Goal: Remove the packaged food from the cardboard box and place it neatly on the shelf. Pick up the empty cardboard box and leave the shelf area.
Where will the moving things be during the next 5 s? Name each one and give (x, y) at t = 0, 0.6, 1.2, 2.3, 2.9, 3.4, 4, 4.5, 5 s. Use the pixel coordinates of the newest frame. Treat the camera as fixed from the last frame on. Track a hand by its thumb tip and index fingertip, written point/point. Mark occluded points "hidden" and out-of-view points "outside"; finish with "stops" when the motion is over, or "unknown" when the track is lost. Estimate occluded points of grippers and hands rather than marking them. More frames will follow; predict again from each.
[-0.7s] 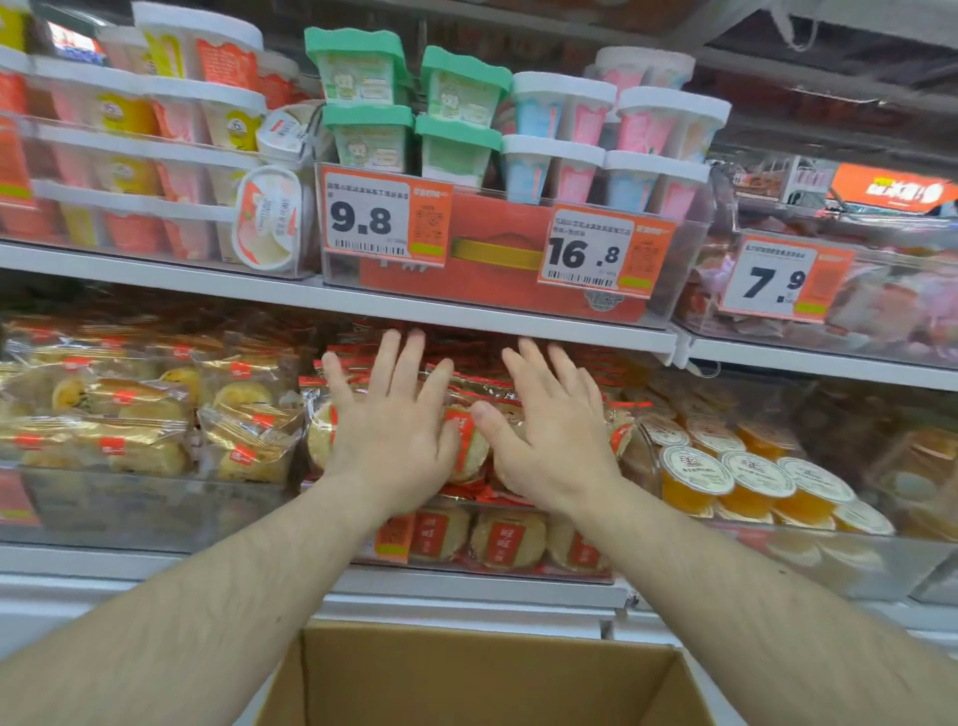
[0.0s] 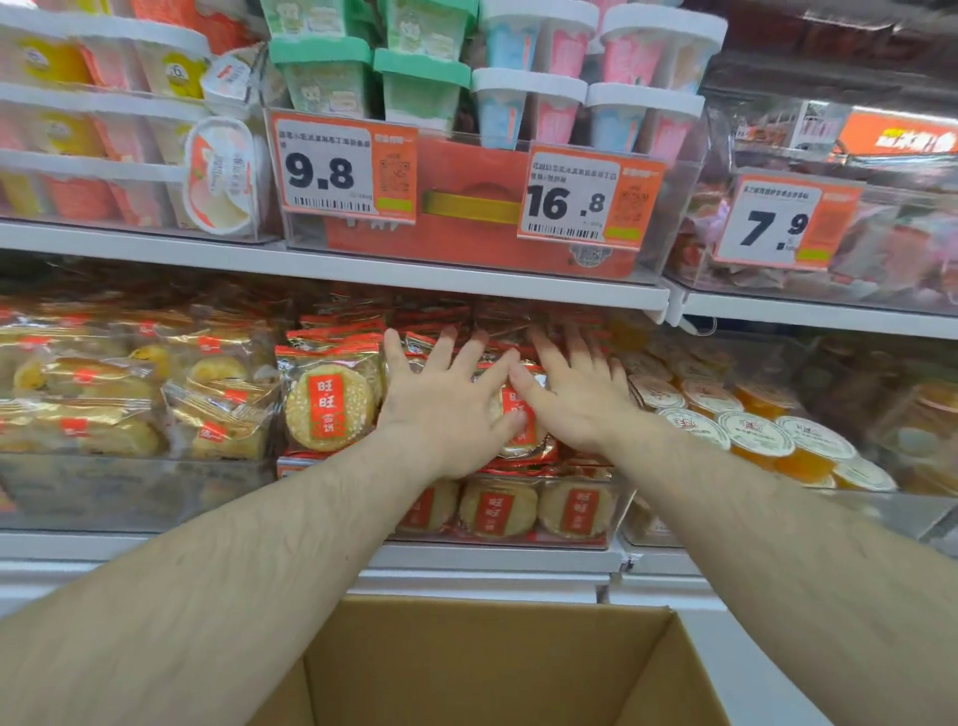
open brown cardboard box: (486, 669) (486, 669) (486, 669) (486, 669) outside outside hidden hidden hidden
left hand: (527, 399)/(516, 337) (451, 403)/(441, 318) (421, 412)/(418, 323) outside outside outside unknown
right hand: (514, 367)/(534, 328) (496, 408)/(506, 338) (498, 411)/(520, 332) outside outside unknown

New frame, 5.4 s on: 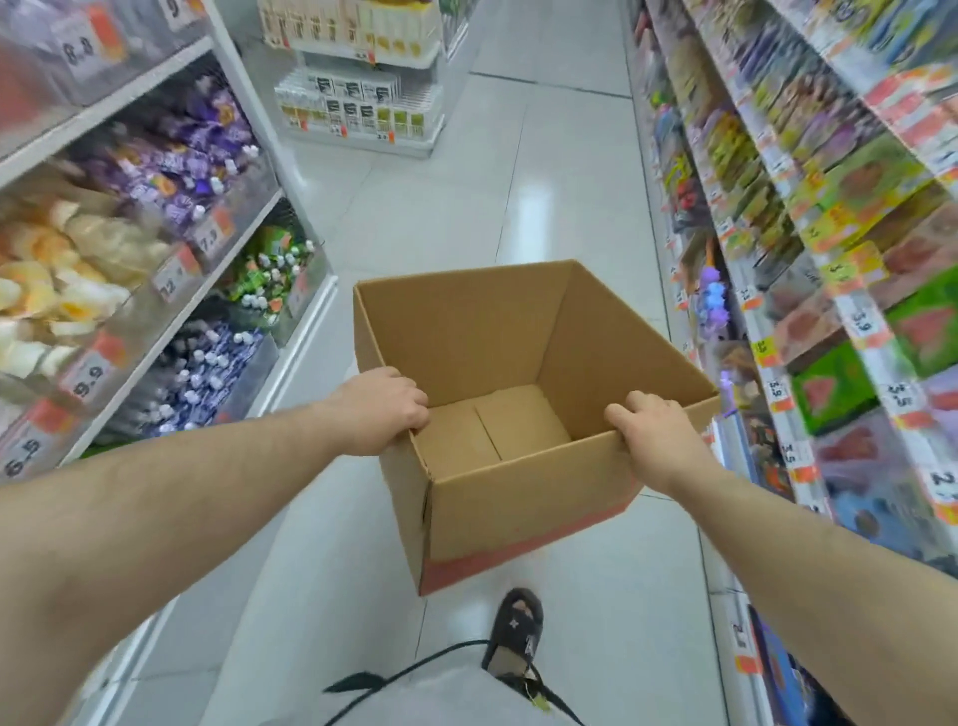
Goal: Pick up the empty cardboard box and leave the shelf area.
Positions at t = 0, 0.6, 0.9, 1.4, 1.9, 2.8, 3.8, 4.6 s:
open brown cardboard box: (512, 419) (518, 211) (515, 155) (520, 103) (505, 56) (489, 40) (481, 93) (469, 96)
left hand: (390, 429)/(403, 431) (543, 226)/(540, 214) (489, 160)/(503, 151) (511, 91)/(521, 89) (497, 45)/(504, 45) (479, 38)/(485, 41) (479, 98)/(484, 100) (460, 106)/(464, 108)
right hand: (642, 459)/(620, 434) (577, 232)/(565, 216) (578, 178)/(569, 157) (560, 103)/(553, 91) (537, 51)/(532, 44) (510, 46)/(504, 45) (507, 118)/(501, 111) (487, 118)/(481, 115)

